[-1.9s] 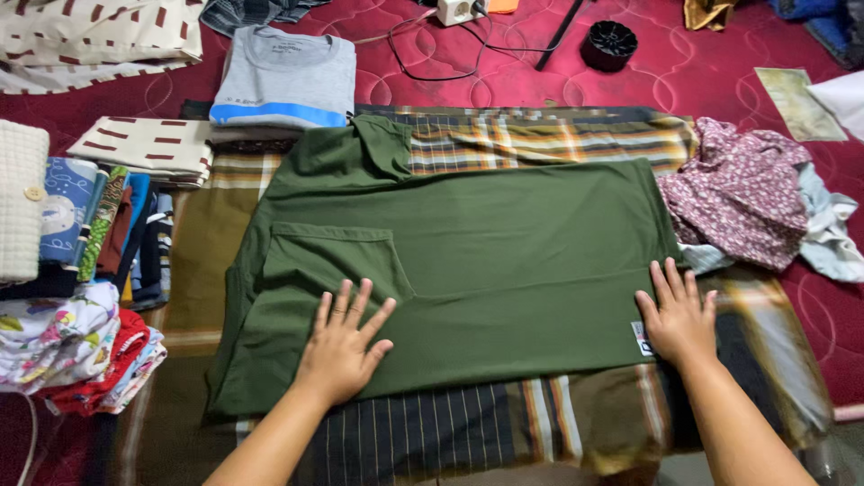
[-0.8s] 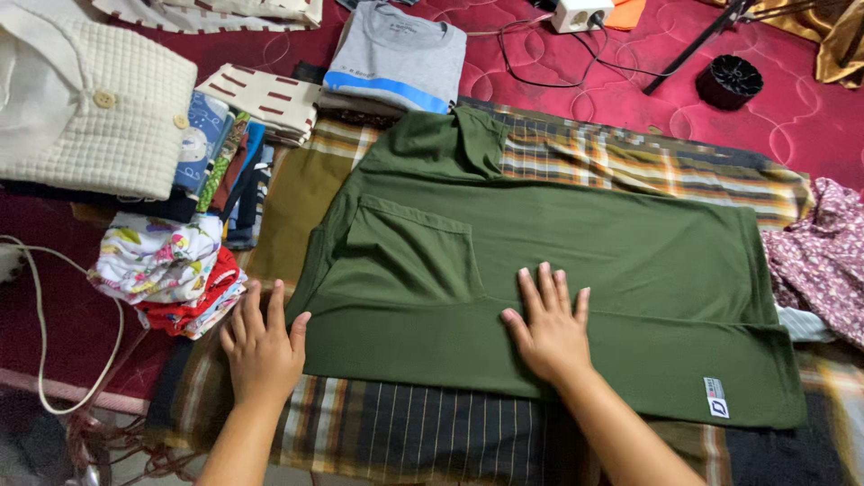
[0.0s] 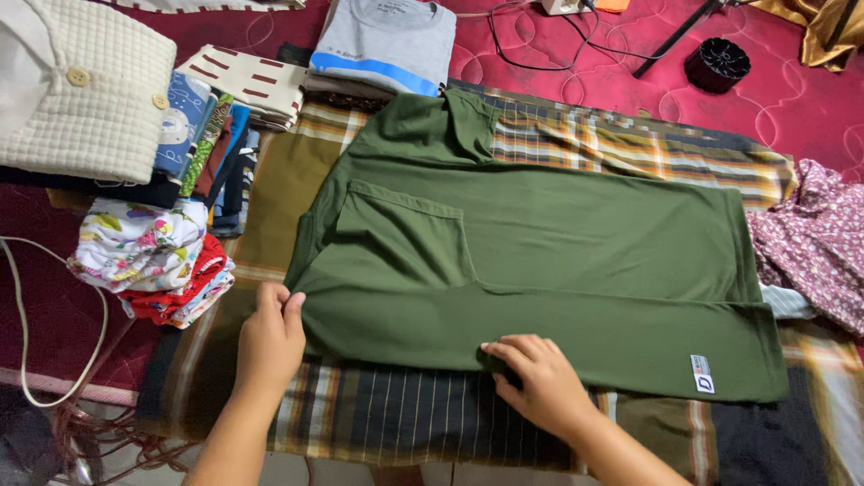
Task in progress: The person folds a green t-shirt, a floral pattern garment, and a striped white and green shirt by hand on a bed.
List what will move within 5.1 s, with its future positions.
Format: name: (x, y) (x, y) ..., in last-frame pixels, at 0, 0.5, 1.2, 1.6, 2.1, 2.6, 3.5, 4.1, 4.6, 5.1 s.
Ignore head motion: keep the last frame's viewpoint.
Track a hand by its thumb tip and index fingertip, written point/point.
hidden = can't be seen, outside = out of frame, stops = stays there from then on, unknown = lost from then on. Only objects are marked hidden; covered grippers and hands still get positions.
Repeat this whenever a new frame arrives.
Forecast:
green t-shirt: (513, 263) (516, 267) (526, 271) (533, 271) (530, 272) (524, 270) (531, 276) (532, 276) (510, 275) (511, 267)
left hand: (301, 295)/(286, 296) (310, 290)/(300, 290) (488, 383)/(487, 380) (487, 386)/(497, 371) (485, 397)/(489, 394) (525, 400)/(530, 394) (287, 383)/(295, 368) (546, 413)/(571, 364) (614, 411)/(619, 403) (622, 407)/(630, 404)
right hand: (498, 380)/(490, 347) (526, 316)/(541, 292) (577, 390)/(571, 376) (632, 399)/(622, 380) (679, 415)/(670, 395) (737, 386)/(720, 365) (576, 399)/(589, 393) (639, 337)/(650, 294) (715, 338)/(726, 302) (778, 326)/(759, 335)

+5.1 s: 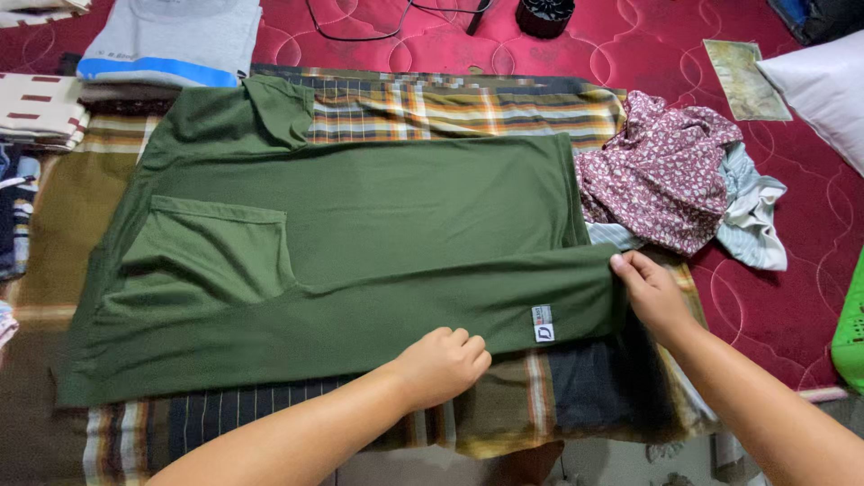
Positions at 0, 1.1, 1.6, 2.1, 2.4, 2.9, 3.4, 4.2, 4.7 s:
green t-shirt: (344, 250) (352, 250) (354, 252) (355, 254) (358, 254) (358, 256) (359, 255) (334, 255) (305, 248)
left hand: (461, 371)/(464, 367) (418, 382)/(424, 374) (406, 374)/(409, 371) (424, 385)/(423, 381) (440, 379)/(441, 375) (452, 381)/(451, 376) (288, 375)/(289, 371) (82, 409)/(90, 398) (107, 276)/(181, 310)
right hand: (610, 265)/(603, 275) (601, 289)/(613, 292) (588, 293)/(609, 262) (505, 273)/(518, 267) (547, 266)/(565, 263) (511, 367)/(471, 336) (490, 365)/(481, 324) (226, 236)/(266, 199) (169, 219)/(205, 217)

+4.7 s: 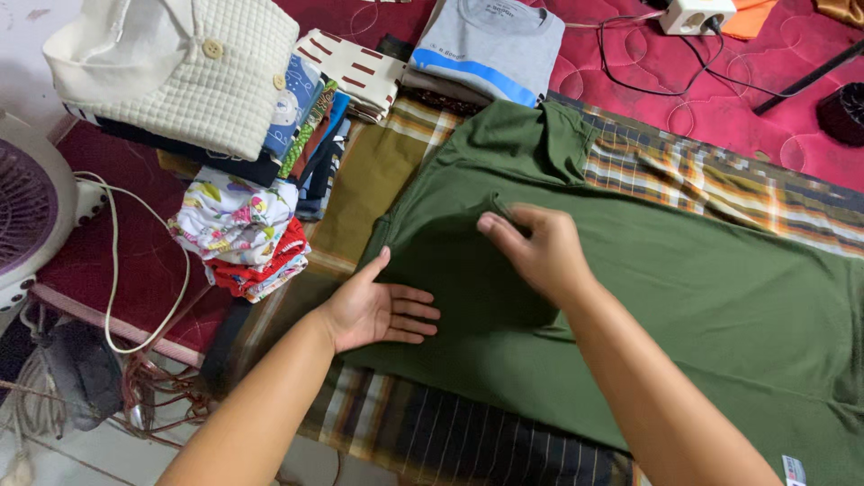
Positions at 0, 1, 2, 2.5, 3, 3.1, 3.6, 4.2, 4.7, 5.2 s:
green t-shirt: (594, 290) (598, 288) (598, 292) (606, 301) (610, 303) (610, 306) (597, 304) (599, 322) (606, 354) (600, 356)
left hand: (387, 249)/(429, 300) (405, 316)/(411, 276) (443, 298)/(440, 256) (550, 384)/(551, 322) (541, 253)/(528, 209) (543, 242)/(523, 197) (505, 158)/(458, 120) (421, 190)/(434, 192) (447, 300)/(438, 275) (390, 276)/(399, 268)
right hand: (482, 222)/(500, 227) (522, 383)/(486, 360) (494, 357)/(523, 302) (583, 379)/(604, 332) (736, 342)/(758, 311) (723, 333)/(744, 302) (788, 277)/(820, 252) (863, 349)/(858, 332) (842, 380)/(833, 365) (826, 415)/outside

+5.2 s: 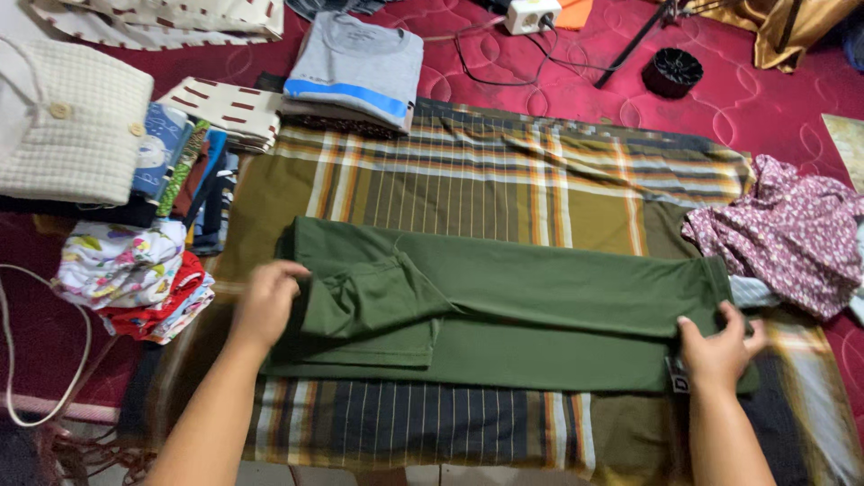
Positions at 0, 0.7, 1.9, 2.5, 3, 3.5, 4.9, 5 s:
green t-shirt: (493, 311) (489, 309) (471, 302) (492, 300) (486, 303) (501, 316) (436, 302) (432, 300)
left hand: (290, 281)/(300, 273) (300, 226)/(290, 222) (314, 290)/(320, 283) (318, 265)/(313, 274) (372, 289)/(363, 246) (475, 320)/(466, 272) (548, 273)/(578, 280) (516, 258)/(560, 272)
right hand: (684, 317)/(728, 304) (620, 267)/(645, 245) (432, 288)/(419, 279) (428, 271)/(437, 229) (519, 281)/(536, 251) (683, 303)/(740, 318) (576, 294)/(597, 259) (567, 300)/(582, 268)

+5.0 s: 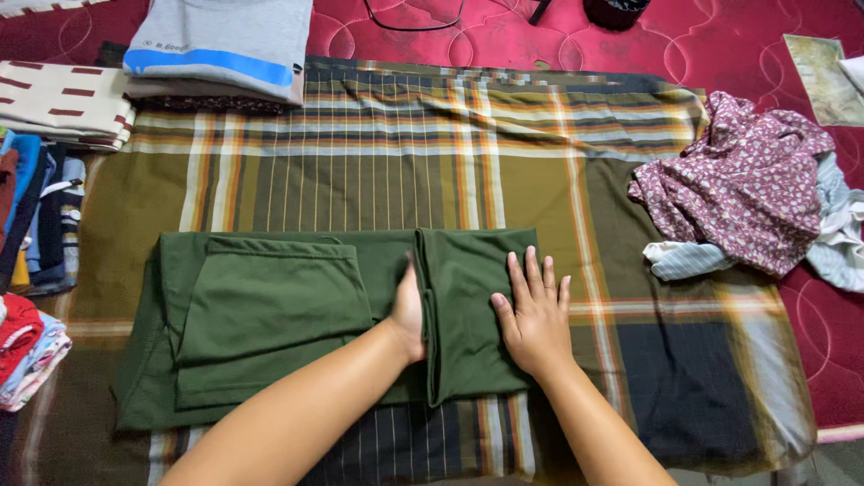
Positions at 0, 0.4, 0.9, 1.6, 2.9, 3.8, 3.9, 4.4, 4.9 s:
green t-shirt: (337, 313) (339, 313) (342, 310) (301, 323) (241, 276) (305, 278) (310, 296) (308, 299) (318, 295)
left hand: (431, 253)/(486, 262) (439, 300)/(437, 256) (428, 295)/(405, 247) (188, 261)/(281, 279) (157, 269)/(248, 246) (307, 304)/(272, 259) (294, 301)/(253, 258) (265, 312)/(203, 275) (249, 309)/(235, 290)
right hand: (495, 295)/(513, 254) (478, 291)/(495, 251) (463, 348)/(480, 303) (313, 342)/(356, 259) (219, 350)/(183, 283) (309, 284)/(314, 237) (316, 283)/(327, 235) (350, 303)/(373, 253) (357, 296)/(369, 282)

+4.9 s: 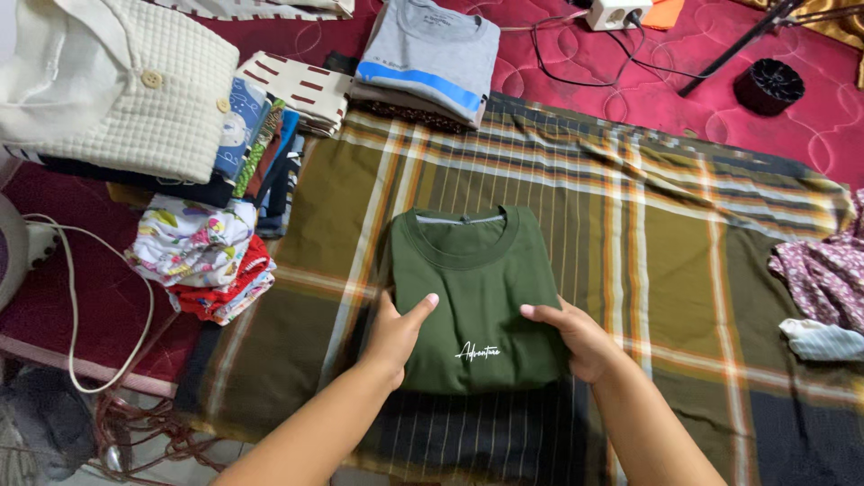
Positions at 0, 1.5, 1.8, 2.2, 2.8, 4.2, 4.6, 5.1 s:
green t-shirt: (475, 300) (447, 50) stops
pink floral garment: (826, 277) (826, 277) (826, 277) (837, 271) (680, 239) (632, 275) (629, 233) (589, 263)
left hand: (434, 297)/(408, 280) (540, 223)/(507, 189) (629, 302)/(593, 252) (624, 308)/(591, 259) (779, 287)/(752, 223) (816, 238)/(829, 256) (606, 152)/(623, 151) (582, 261)/(542, 246)
right hand: (528, 306)/(522, 298) (583, 259)/(595, 221) (733, 306)/(742, 267) (830, 311)/(852, 293) outside (699, 289)/(667, 268) outside/(827, 206) (827, 219)/(782, 225)

